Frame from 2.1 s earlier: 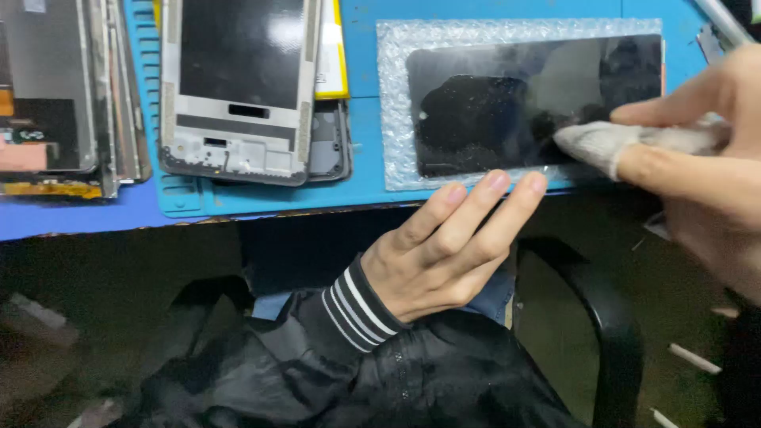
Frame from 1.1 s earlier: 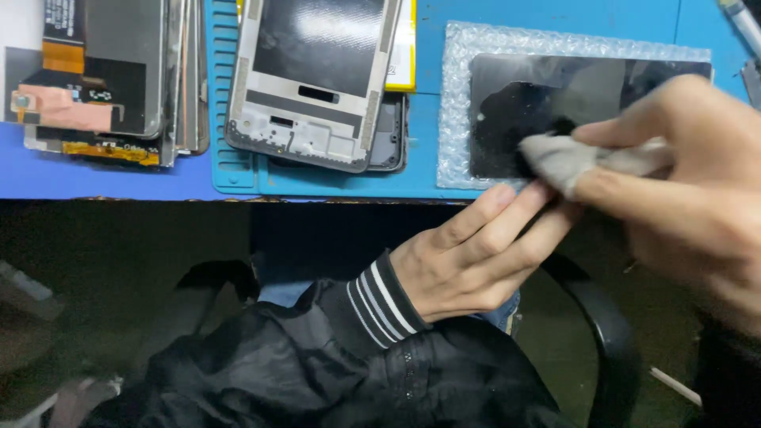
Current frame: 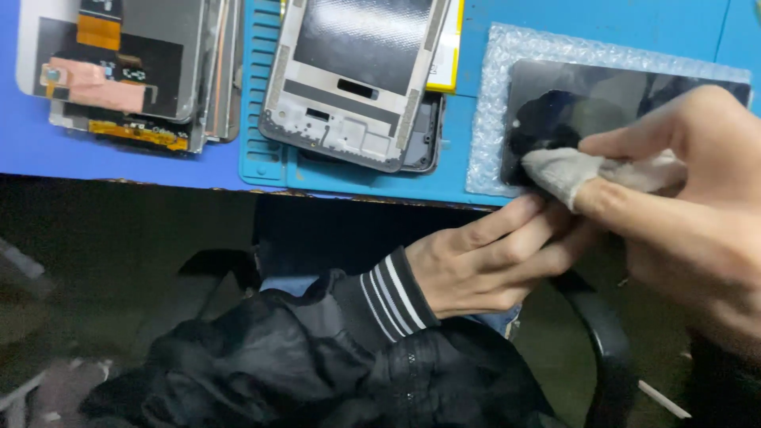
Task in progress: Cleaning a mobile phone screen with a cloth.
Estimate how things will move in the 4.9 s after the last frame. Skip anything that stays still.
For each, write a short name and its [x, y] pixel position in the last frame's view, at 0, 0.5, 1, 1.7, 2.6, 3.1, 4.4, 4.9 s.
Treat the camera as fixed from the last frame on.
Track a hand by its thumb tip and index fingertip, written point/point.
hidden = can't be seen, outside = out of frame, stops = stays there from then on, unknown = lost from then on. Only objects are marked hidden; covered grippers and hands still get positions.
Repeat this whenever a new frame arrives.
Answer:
grey-white cleaning cloth: [585, 174] [585, 168] [582, 168] [574, 176] [567, 179] [577, 186] [562, 165] [561, 164]
left hand: [538, 255]/[555, 257] [540, 236]/[594, 216] [538, 233]/[595, 218] [524, 243]/[579, 221] [532, 252]/[569, 241] [531, 251]/[580, 235] [531, 248]/[580, 234] [530, 243]/[587, 222]
right hand: [586, 191]/[594, 158] [574, 187]/[583, 154] [578, 182]/[587, 145] [579, 197]/[572, 161] [570, 190]/[592, 146] [585, 210]/[569, 183] [529, 185]/[560, 146] [548, 190]/[538, 157]

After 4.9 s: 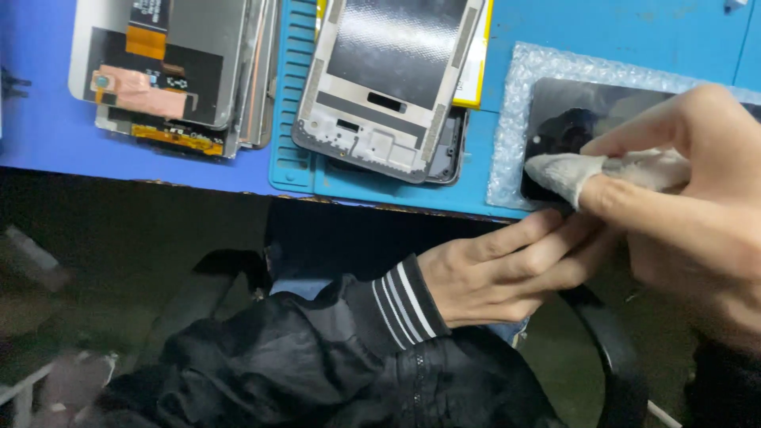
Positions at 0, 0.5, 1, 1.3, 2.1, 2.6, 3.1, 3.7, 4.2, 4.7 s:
grey-white cleaning cloth: [589, 172] [597, 162] [591, 178] [594, 191] [573, 196] [611, 263] [650, 333] [626, 353] [625, 364] [624, 380]
left hand: [552, 250]/[612, 231] [562, 237]/[622, 224] [552, 244]/[614, 236] [549, 254]/[606, 242] [546, 273]/[576, 267] [568, 243]/[627, 239] [644, 362]/[677, 354] [531, 310]/[513, 326] unknown
right hand: [574, 198]/[565, 165] [600, 178]/[560, 158] [566, 180]/[593, 171] [600, 219]/[596, 167] [568, 216]/[585, 176] unknown

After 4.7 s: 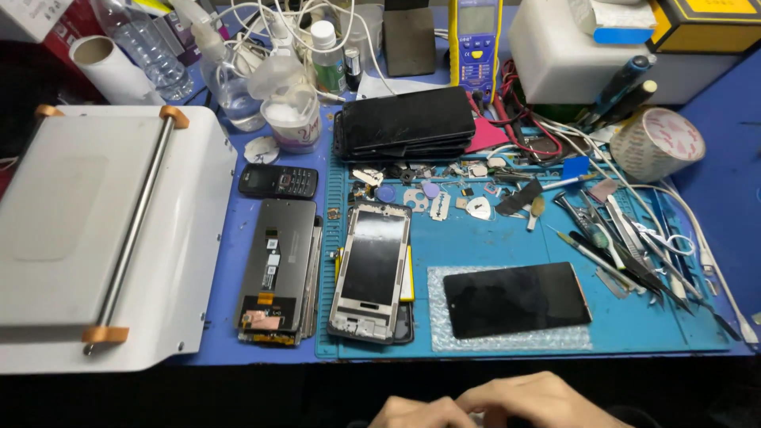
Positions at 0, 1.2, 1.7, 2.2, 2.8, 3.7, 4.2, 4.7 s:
grey-white cleaning cloth: [478, 420] outside outside outside outside [375, 417] [376, 383] [374, 387]
clear spray bottle: [233, 93] [233, 93] [399, 193] [604, 316] outside [507, 266] [385, 180] [243, 79]
left hand: outside outside [329, 421]/[355, 416] [321, 408]/[356, 385] outside/[383, 377] [361, 403]/[380, 395] [380, 378]/[381, 371] [373, 379]/[381, 371]

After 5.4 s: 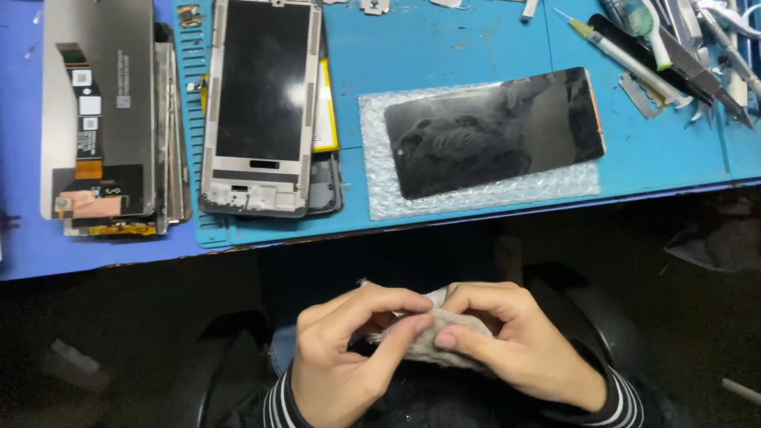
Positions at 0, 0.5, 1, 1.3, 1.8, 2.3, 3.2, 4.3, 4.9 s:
grey-white cleaning cloth: [438, 333] [509, 346] [565, 295] [564, 303] [544, 303] [565, 286] [572, 297] [712, 225] [590, 173]
black phone screen panel: [493, 133] [493, 133] [493, 133] [494, 146] [496, 142] [519, 99] [426, 182] [449, 193] [458, 226]
left hand: [418, 323]/[423, 306] [501, 332]/[472, 298] [521, 218]/[539, 134] [547, 181]/[579, 35] [545, 194]/[571, 74] [608, 144]/outside [467, 358]/[459, 230] [452, 158]/[480, 81] [527, 178]/[535, 161]
right hand: [441, 341]/[445, 339] [548, 321]/[528, 340] [582, 292]/[570, 279] [535, 307]/[548, 286] [517, 310]/[523, 295] [541, 289]/[556, 266] [571, 227]/[559, 211] [690, 265]/[672, 230] [572, 188]/[574, 214]

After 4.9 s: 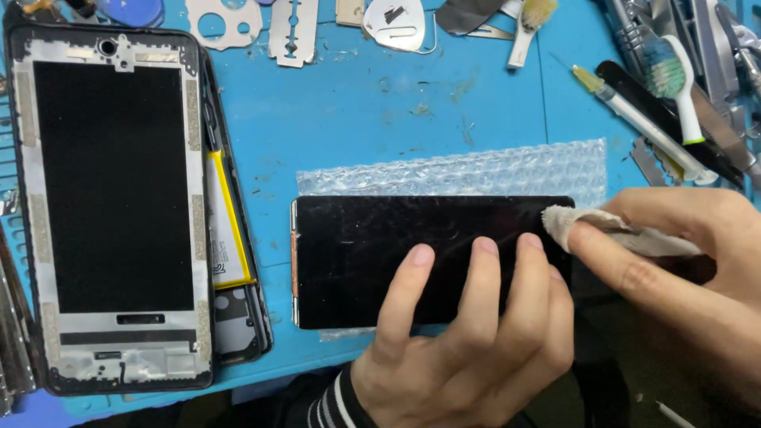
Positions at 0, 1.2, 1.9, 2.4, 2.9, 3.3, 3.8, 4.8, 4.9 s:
grey-white cleaning cloth: [606, 229] [583, 211] [579, 206] [603, 205] [615, 206] [589, 204] [597, 198] [551, 198] [534, 178]
black phone screen panel: [433, 262] [431, 250] [428, 254] [432, 255] [440, 253] [434, 254] [431, 255] [418, 242] [416, 240]
right hand: [582, 251]/[578, 275] [569, 225]/[588, 257] [564, 219]/[601, 280] [587, 242]/[568, 240] [582, 236]/[578, 230] [581, 242]/[558, 237] [585, 236]/[580, 244] [545, 225]/[526, 202] [561, 209]/[504, 183]

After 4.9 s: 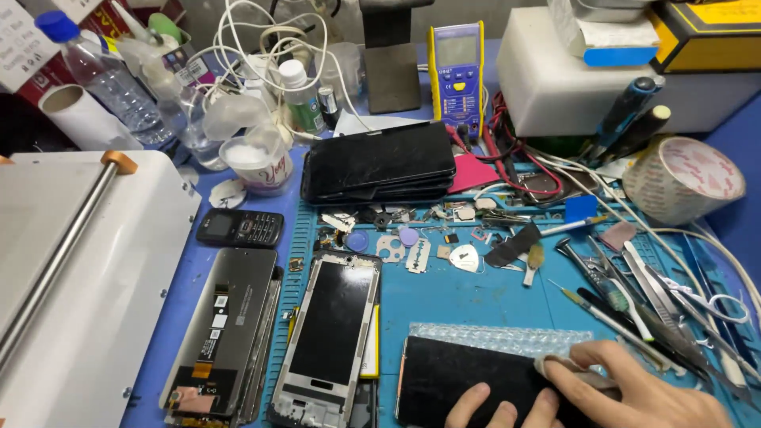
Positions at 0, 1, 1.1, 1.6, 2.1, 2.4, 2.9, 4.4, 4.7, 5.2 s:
grey-white cleaning cloth: [568, 371] [684, 412] [663, 414] [617, 397] [617, 402] [626, 420] [627, 412] [677, 427] [632, 424] [621, 415]
black phone screen panel: [485, 386] [495, 406] stops
left hand: [560, 420]/[553, 398] outside outside outside/[569, 411] outside/[577, 418] outside/[575, 417] outside/[576, 419] outside/[574, 425] outside/[574, 420] outside/[572, 415]
right hand: [594, 399]/[547, 370] outside/[646, 408] outside/[614, 417] [616, 416]/[597, 392] [614, 416]/[592, 396] outside/[605, 415] [621, 427]/[604, 408] outside/[651, 426] outside/[608, 419] outside/[599, 409]

